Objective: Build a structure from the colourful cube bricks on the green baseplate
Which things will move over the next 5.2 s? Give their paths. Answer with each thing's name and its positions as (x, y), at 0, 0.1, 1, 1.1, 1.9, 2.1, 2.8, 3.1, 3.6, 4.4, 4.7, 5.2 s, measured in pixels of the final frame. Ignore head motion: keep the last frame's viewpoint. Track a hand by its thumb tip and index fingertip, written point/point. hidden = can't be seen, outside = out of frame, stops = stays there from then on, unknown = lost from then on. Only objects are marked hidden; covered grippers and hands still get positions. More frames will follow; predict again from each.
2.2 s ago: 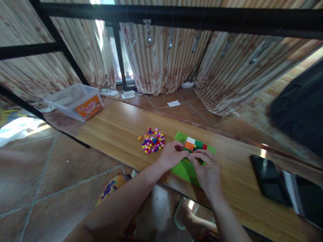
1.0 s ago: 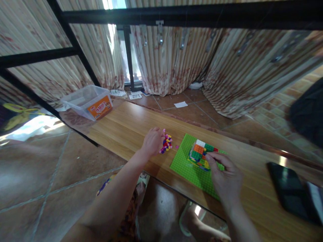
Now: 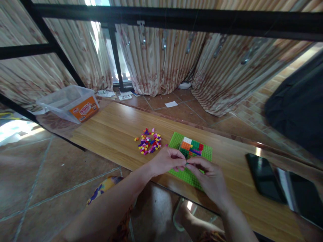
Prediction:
small green brick: (186, 165) (187, 162) (185, 155) (185, 156) (185, 155) hidden hidden hidden hidden hidden hidden hidden
small yellow brick: hidden hidden hidden hidden hidden hidden hidden hidden hidden (185, 143) (192, 149) (195, 151)
left hand: (189, 163)/(186, 164) (186, 159)/(185, 163) (183, 151)/(182, 152) (183, 151)/(182, 152) (175, 154)/(177, 155) (177, 162)/(180, 157) (169, 147)/(176, 139) (154, 132)/(157, 129) (158, 134)/(160, 132) (184, 144)/(186, 142) (189, 150)/(192, 150) (189, 150)/(197, 150)
right hand: (187, 165)/(185, 164) (189, 163)/(187, 162) (188, 157)/(187, 157) (188, 157)/(187, 158) (207, 148)/(204, 145) (204, 149)/(198, 147) (209, 161)/(205, 163) (203, 164)/(199, 166) (201, 164)/(197, 167) (211, 151)/(205, 152) (213, 147)/(207, 149) (210, 146)/(205, 148)

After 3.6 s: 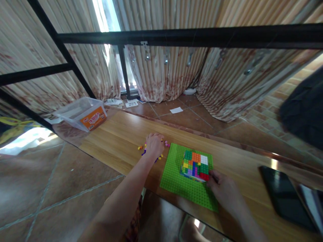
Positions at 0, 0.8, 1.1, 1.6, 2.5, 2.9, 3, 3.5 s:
small yellow brick: hidden (189, 153) (196, 160) (199, 162) (197, 161) (194, 160) (194, 160) (198, 161)
left hand: (162, 142)/(164, 140) (188, 154)/(190, 152) (193, 161)/(196, 161) (194, 161)/(201, 162) (194, 160)/(197, 162) (192, 161)/(195, 160) (191, 161)/(194, 159) (195, 161)/(196, 162)
right hand: (208, 176)/(203, 179) (217, 162)/(212, 163) (220, 158)/(214, 160) (216, 157)/(211, 158) (216, 158)/(211, 159) stops

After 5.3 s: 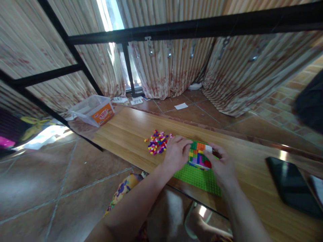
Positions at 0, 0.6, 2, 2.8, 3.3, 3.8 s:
left hand: (188, 146)/(192, 145) (164, 148)/(167, 148) (198, 151)/(201, 152) (195, 151)/(196, 145) (195, 152)/(197, 146) (160, 145)/(160, 145)

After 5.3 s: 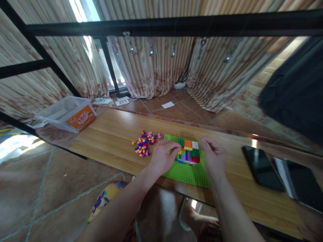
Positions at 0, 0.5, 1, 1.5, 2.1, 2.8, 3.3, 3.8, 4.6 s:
small yellow brick: (181, 148) (192, 149) (191, 149) (190, 149) (192, 151) stops
left hand: (179, 148)/(181, 149) (193, 151)/(193, 152) (192, 151)/(193, 148) (191, 151)/(193, 147) (153, 135)/(156, 135) (151, 140)/(155, 140) (146, 140)/(149, 141) (150, 141)/(150, 141) (183, 151)/(185, 153)
right hand: (201, 140)/(201, 139) (202, 143)/(200, 142) (196, 147)/(196, 143) (193, 148)/(194, 142) (200, 144)/(201, 142) (199, 143)/(199, 141) (199, 143)/(199, 141) (198, 143)/(198, 141) (199, 141)/(197, 140)

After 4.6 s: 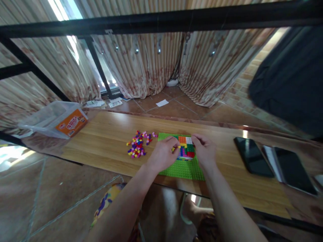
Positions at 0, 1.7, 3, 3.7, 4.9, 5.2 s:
left hand: (177, 148)/(179, 150) (181, 147)/(183, 132) (138, 143)/(142, 141) (143, 140)/(143, 141) (177, 147)/(179, 148) (176, 145)/(178, 145)
right hand: (192, 136)/(191, 135) (185, 143)/(188, 136) (192, 137)/(191, 138) (192, 138)/(192, 136) (190, 138)/(189, 136) (189, 141)/(187, 138)

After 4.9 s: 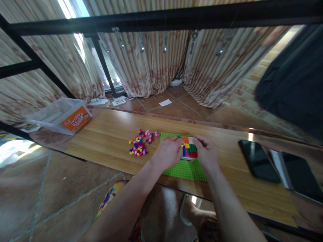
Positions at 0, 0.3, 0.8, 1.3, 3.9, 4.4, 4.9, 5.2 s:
left hand: (180, 147)/(182, 149) (179, 145)/(181, 146) (181, 144)/(184, 145) (182, 147)/(183, 149) (178, 143)/(181, 137) (179, 143)/(182, 137) (171, 141)/(175, 135) (134, 149)/(138, 148)
right hand: (193, 138)/(192, 137) (193, 141)/(191, 138) (185, 146)/(181, 144) (194, 142)/(191, 141) unknown

